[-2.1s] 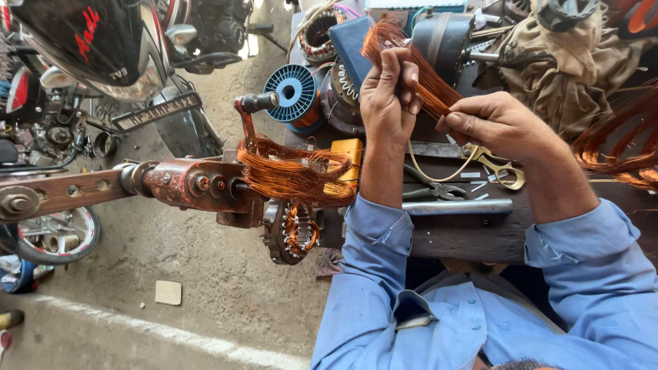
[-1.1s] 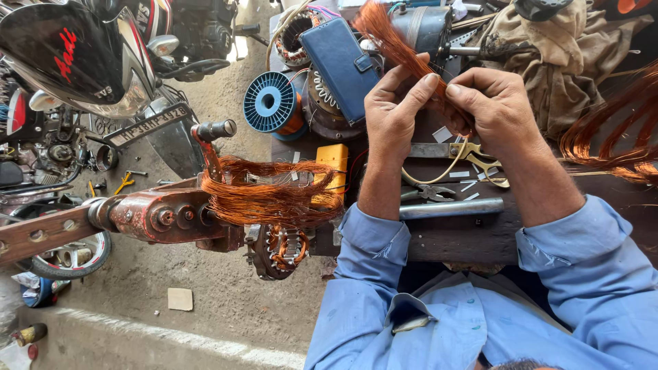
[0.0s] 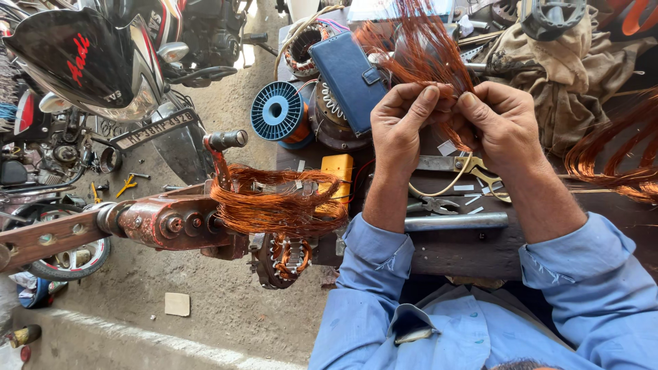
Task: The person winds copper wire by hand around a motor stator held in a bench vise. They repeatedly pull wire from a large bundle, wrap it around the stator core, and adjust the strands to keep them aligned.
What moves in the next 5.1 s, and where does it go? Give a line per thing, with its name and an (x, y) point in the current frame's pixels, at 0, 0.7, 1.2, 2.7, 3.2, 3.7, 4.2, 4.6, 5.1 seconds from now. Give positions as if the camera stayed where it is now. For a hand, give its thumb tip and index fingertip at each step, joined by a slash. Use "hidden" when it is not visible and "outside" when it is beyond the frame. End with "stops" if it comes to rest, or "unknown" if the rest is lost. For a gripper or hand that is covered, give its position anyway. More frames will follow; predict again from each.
copper wire coil bundle: (437, 68) (448, 62) (455, 64) (458, 65) (462, 64) (459, 65) (457, 64) (458, 62) (463, 62)
left hand: (429, 93)/(434, 93) (441, 101)/(439, 99) (442, 101)/(435, 102) (433, 97)/(432, 85) (417, 97)/(422, 92) (427, 95)/(430, 91) (431, 97)/(434, 86) (431, 97)/(434, 87) (423, 93)/(430, 88)
right hand: (468, 97)/(460, 108) (482, 96)/(470, 102) (487, 94)/(474, 103) (486, 94)/(476, 103) (491, 89)/(480, 100) (488, 94)/(478, 104) (485, 96)/(475, 104) (483, 96)/(474, 105) (493, 87)/(482, 99)

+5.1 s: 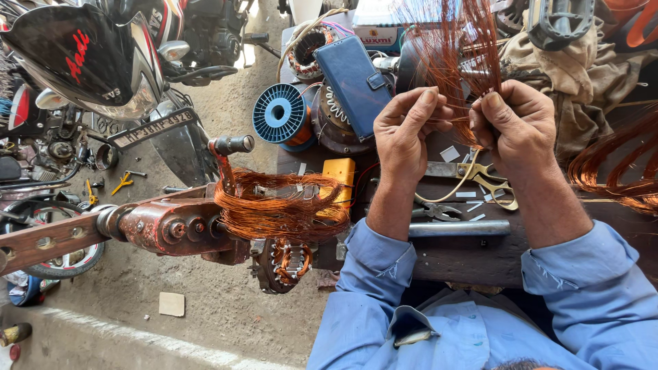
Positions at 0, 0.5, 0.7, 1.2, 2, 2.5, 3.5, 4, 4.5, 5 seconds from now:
left hand: (425, 98)/(432, 94) (431, 101)/(432, 91) (446, 105)/(447, 97) (441, 106)/(443, 104) (436, 99)/(435, 84) (429, 100)/(434, 98) (439, 86)/(449, 77) (440, 88)/(445, 75) (428, 89)/(430, 86) (416, 92)/(422, 93)

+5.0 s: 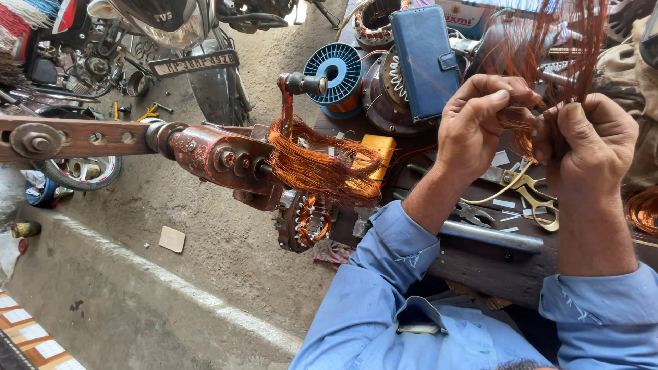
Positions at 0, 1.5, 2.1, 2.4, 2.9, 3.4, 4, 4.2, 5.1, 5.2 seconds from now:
copper wire coil bundle: (550, 72) (561, 75) (560, 77) (562, 76) (564, 75) (563, 74) (559, 75) (568, 73) (562, 70) (562, 70)
left hand: (500, 87)/(508, 89) (512, 97)/(509, 95) (512, 103)/(506, 104) (519, 108)/(504, 111) (512, 111)/(506, 97) (520, 110)/(516, 109) (512, 98)/(517, 96) (502, 102)/(504, 105) (528, 114)/(530, 100) (530, 113)/(530, 100)
right hand: (572, 109)/(559, 127) (570, 108)/(564, 120) (566, 110)/(558, 122) (560, 114)/(555, 122) (563, 116)/(555, 124) (566, 112)/(558, 120) (561, 115)/(554, 120) (569, 112)/(562, 119) (560, 118)/(555, 118) (560, 117)/(554, 117)

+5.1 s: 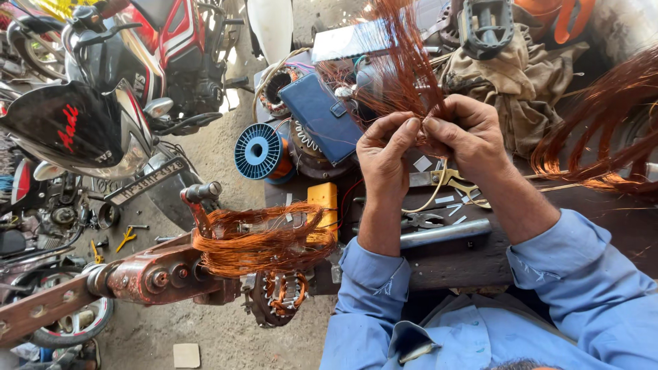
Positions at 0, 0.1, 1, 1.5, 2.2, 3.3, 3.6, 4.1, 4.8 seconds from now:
left hand: (410, 126)/(406, 116) (411, 126)/(407, 116) (411, 128)/(408, 126) (392, 124)/(393, 123) (403, 126)/(404, 114) (395, 125)/(388, 103) (401, 124)/(401, 116) stops
right hand: (434, 121)/(431, 122) (433, 120)/(430, 121) (439, 111)/(436, 116) (443, 105)/(440, 111) (441, 109)/(438, 113) (437, 113)/(434, 118) (435, 117)/(432, 120) (433, 120)/(430, 121) (431, 122)/(428, 125)

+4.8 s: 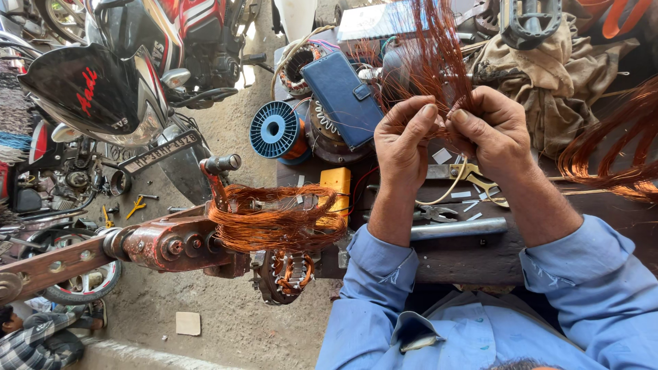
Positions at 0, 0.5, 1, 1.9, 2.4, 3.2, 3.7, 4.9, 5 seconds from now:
copper wire coil bundle: (440, 78) (441, 78) (441, 78) (437, 77) (434, 78) (433, 77) (428, 79) (419, 82) (425, 83)
left hand: (428, 113)/(428, 104) (412, 117)/(412, 97) (401, 121)/(408, 121) (418, 110)/(421, 105) (418, 110)/(420, 100) (413, 114)/(414, 96) (415, 118)/(410, 122) (409, 108)/(414, 96) (408, 109)/(416, 101)
right hand: (460, 112)/(457, 115) (465, 109)/(459, 114) (464, 110)/(458, 112) (458, 113)/(454, 114) (456, 115)/(452, 116) (457, 116)/(453, 117) (455, 121)/(452, 121) stops

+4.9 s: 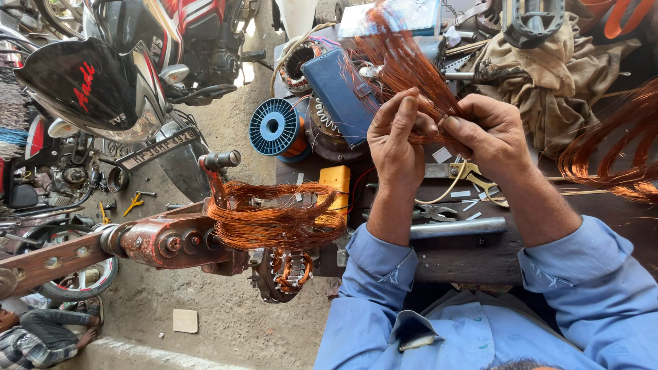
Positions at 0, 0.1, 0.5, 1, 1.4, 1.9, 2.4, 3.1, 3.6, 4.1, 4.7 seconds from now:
copper wire coil bundle: (419, 80) (425, 81) (437, 79) (440, 79) (440, 79) (445, 78) (442, 78) (447, 77) (443, 77) stops
left hand: (409, 107)/(414, 95) (408, 108)/(416, 100) (397, 112)/(408, 115) (422, 118)/(410, 118) (423, 117)/(421, 104) (413, 115)/(415, 113) (427, 117)/(415, 116) (419, 124)/(416, 90) (419, 119)/(417, 109) (429, 114)/(431, 107) (428, 113)/(429, 104)
right hand: (452, 122)/(447, 124) (456, 119)/(451, 123) (463, 112)/(457, 113) (461, 117)/(461, 115) (455, 119)/(455, 115) (459, 112)/(459, 110) (457, 114)/(456, 110) (463, 113)/(462, 108) (457, 115)/(457, 111) stops

